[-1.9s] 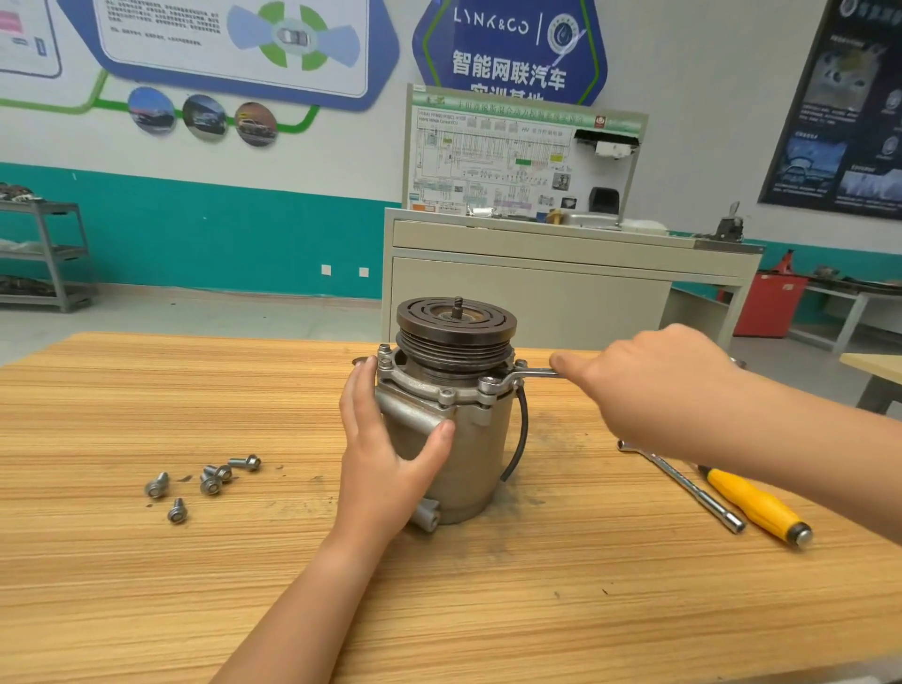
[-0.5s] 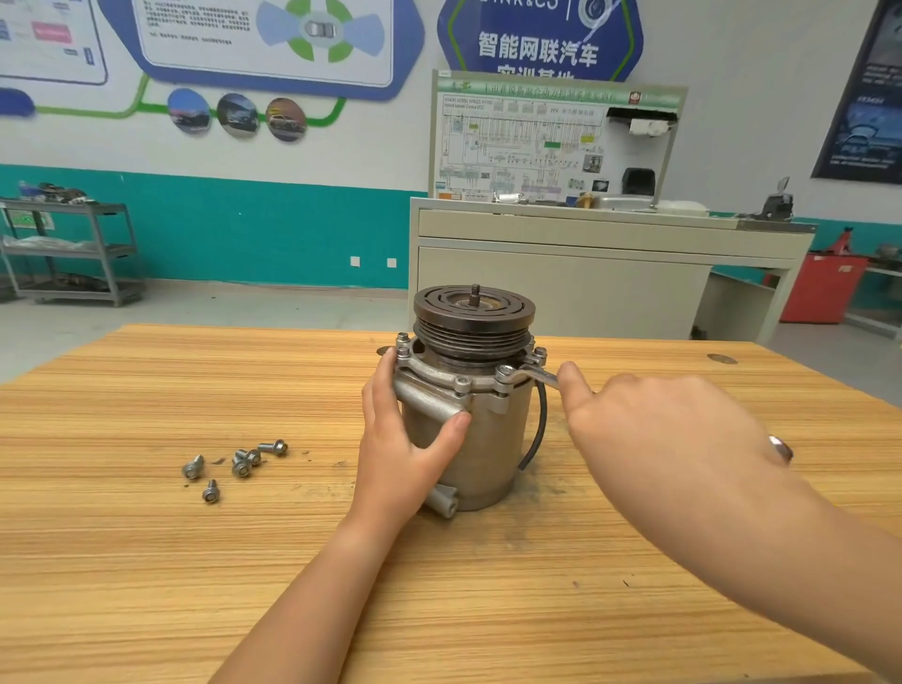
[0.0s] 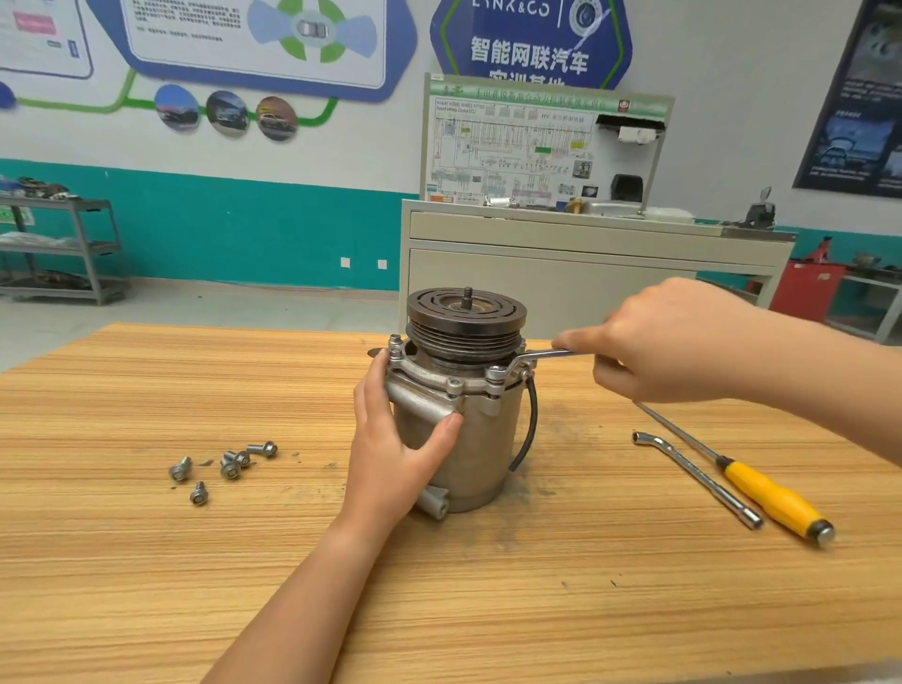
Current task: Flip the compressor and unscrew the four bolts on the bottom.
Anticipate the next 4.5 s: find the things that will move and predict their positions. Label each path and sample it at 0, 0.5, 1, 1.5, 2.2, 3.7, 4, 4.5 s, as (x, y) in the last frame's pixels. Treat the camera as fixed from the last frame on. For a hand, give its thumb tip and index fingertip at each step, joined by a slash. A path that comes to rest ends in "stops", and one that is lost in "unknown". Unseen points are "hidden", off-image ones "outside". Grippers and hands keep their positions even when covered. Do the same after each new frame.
offset ring wrench: (606, 348) (547, 331) (632, 391) (610, 410) (609, 403) (607, 344) (539, 331) (628, 380)
right hand: (572, 346)/(527, 326) (558, 334)/(540, 328) (607, 389)/(568, 341) (605, 405)/(545, 337) (606, 387)/(548, 358) (570, 337)/(534, 333) (560, 332)/(539, 329) (590, 384)/(582, 360)

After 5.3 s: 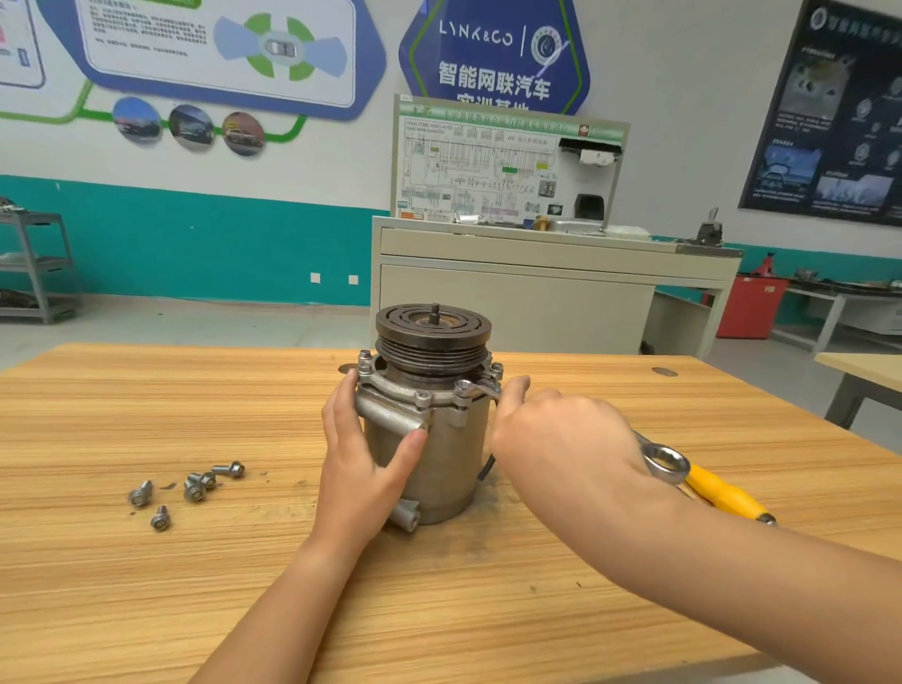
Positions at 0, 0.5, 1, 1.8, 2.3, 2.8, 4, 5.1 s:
offset ring wrench: (564, 423) (540, 340) (566, 331) (564, 432) (575, 350) (546, 357) (571, 404) (576, 405)
left hand: (423, 430)/(356, 362) (428, 432)/(338, 366) (424, 437)/(340, 366) (428, 426)/(343, 366) stops
right hand: (535, 417)/(504, 351) (544, 331)/(510, 330) (547, 340)/(529, 328) (551, 428)/(515, 367) (562, 348)/(514, 337) (529, 355)/(521, 345) (559, 413)/(516, 386) (554, 401)/(511, 341)

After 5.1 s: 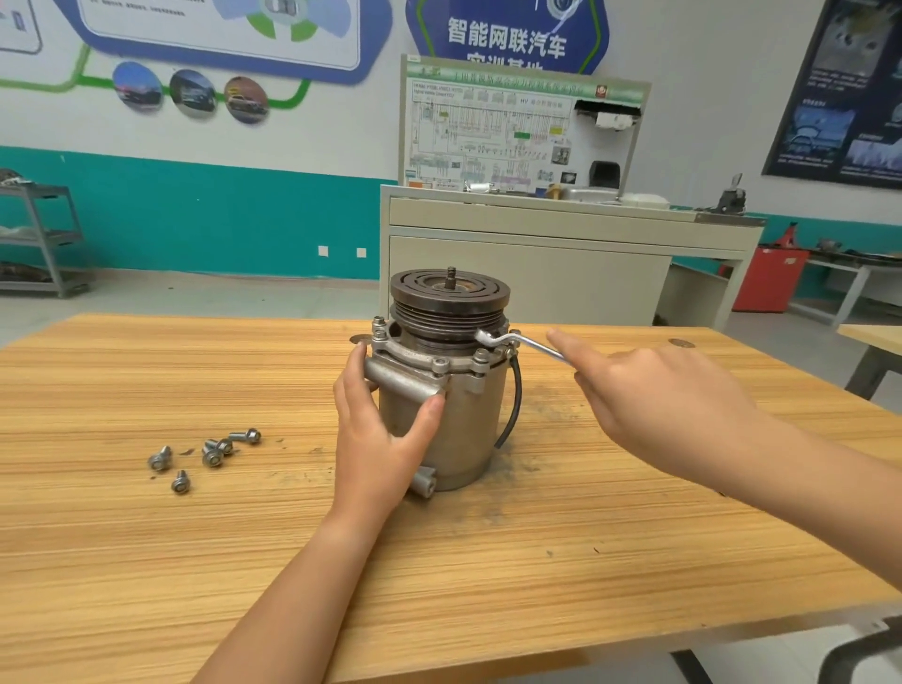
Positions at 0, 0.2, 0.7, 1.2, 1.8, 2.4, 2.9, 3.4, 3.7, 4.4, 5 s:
offset ring wrench: (599, 371) (601, 375) (602, 343) (584, 296) (604, 369) (600, 359) (522, 315) (579, 354) (602, 387) (596, 344) (586, 281)
left hand: (443, 392)/(363, 334) (436, 397)/(371, 336) (440, 402)/(369, 336) (438, 400)/(367, 337) (427, 396)/(367, 338) (434, 402)/(355, 336) (441, 396)/(341, 333) (440, 396)/(346, 333) (437, 403)/(351, 334) (438, 405)/(344, 337) (435, 410)/(358, 333)
right hand: (576, 367)/(532, 305) (592, 357)/(528, 307) (582, 332)/(548, 308) (562, 291)/(558, 286) (630, 363)/(523, 293) (565, 351)/(504, 302) (538, 307)/(508, 300) (577, 371)/(543, 297) (595, 384)/(533, 305) (575, 333)/(513, 307) (566, 293)/(552, 265)

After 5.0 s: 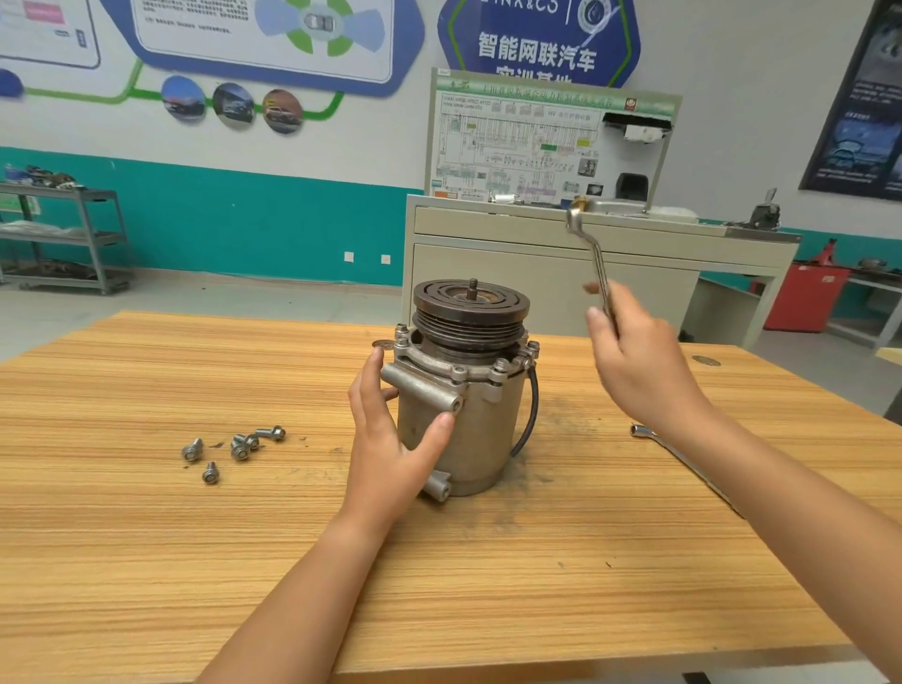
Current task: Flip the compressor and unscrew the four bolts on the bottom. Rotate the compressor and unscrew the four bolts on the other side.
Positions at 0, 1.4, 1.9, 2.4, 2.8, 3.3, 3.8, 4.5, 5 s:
offset ring wrench: (606, 296) (555, 337) (601, 418) (591, 428) (559, 422) stops
short silver bolt: (500, 368) (500, 368) (500, 368) (499, 343) (199, 472) stops
left hand: (453, 416)/(383, 339) (454, 415)/(381, 341) (515, 378)/(487, 369) (499, 334)/(500, 341) (205, 477)/(212, 464) (188, 479)/(199, 471) (438, 406)/(345, 328) (445, 402)/(385, 339) (422, 386)/(399, 333)
right hand: (585, 307)/(573, 279) (564, 332)/(539, 326) (585, 402)/(570, 406) (575, 412)/(562, 412) (543, 416)/(529, 410) (545, 416)/(530, 413) (548, 417)/(533, 413) (549, 419)/(534, 410) (550, 416)/(534, 401)

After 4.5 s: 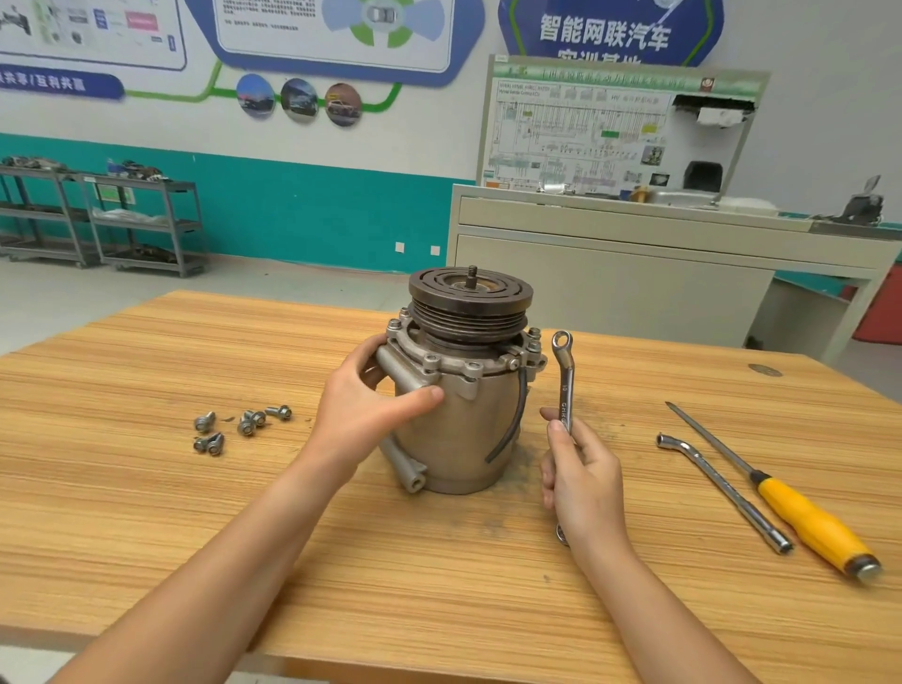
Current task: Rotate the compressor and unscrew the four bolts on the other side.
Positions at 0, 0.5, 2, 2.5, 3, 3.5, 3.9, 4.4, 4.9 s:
offset ring wrench: (565, 430) (567, 425) (580, 328) (569, 338) (575, 334) (623, 398) (609, 402) (602, 389) (574, 339)
left hand: (440, 393)/(388, 326) (412, 375)/(405, 321) (403, 368)/(397, 327) (399, 366)/(396, 324) (418, 349)/(428, 340) (398, 354)/(393, 318) (393, 355)/(394, 320) (389, 369)/(376, 324) (424, 412)/(383, 342)
right hand: (551, 420)/(533, 409) (551, 417)/(532, 400) (588, 321)/(558, 317) (552, 341)/(535, 344) (556, 333)/(537, 338) (624, 418)/(582, 353) (601, 401)/(547, 342) (571, 393)/(539, 331) (597, 337)/(582, 336)

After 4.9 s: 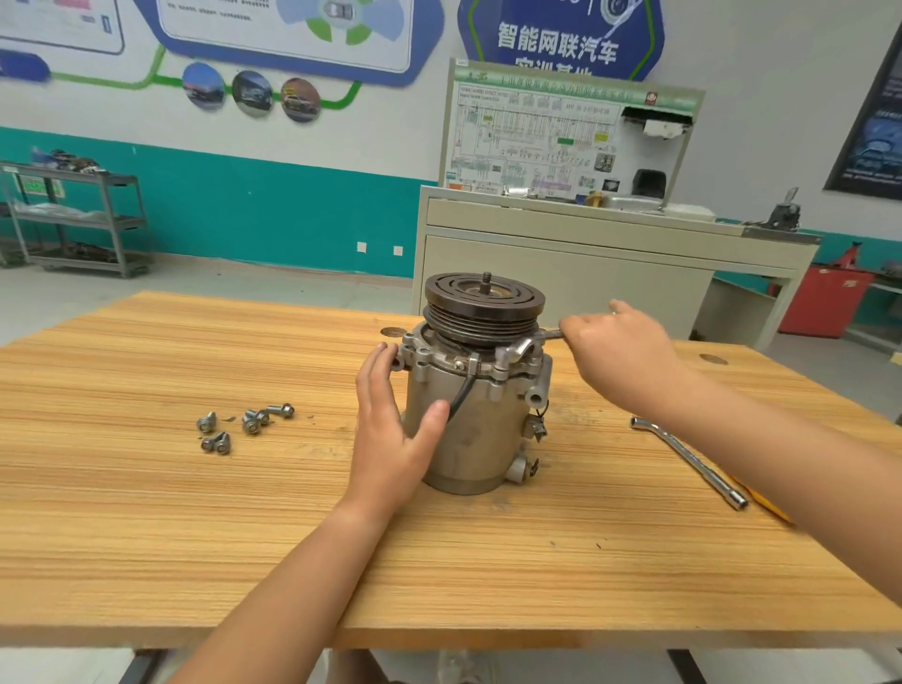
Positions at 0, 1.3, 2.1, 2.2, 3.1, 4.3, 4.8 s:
offset ring wrench: (567, 331) (602, 372) (617, 375) (616, 364) (607, 362) (638, 371) (604, 334)
left hand: (442, 399)/(397, 336) (454, 402)/(432, 441) (452, 402)/(428, 443) (452, 402)/(428, 440) (427, 391)/(416, 434) (389, 422)/(405, 395) (390, 419)/(407, 400)
right hand: (588, 329)/(573, 329) (606, 368)/(547, 334) (592, 373)/(559, 343) (589, 361)/(559, 340) (608, 370)/(543, 309) (615, 360)/(558, 336) (598, 316)/(554, 314)

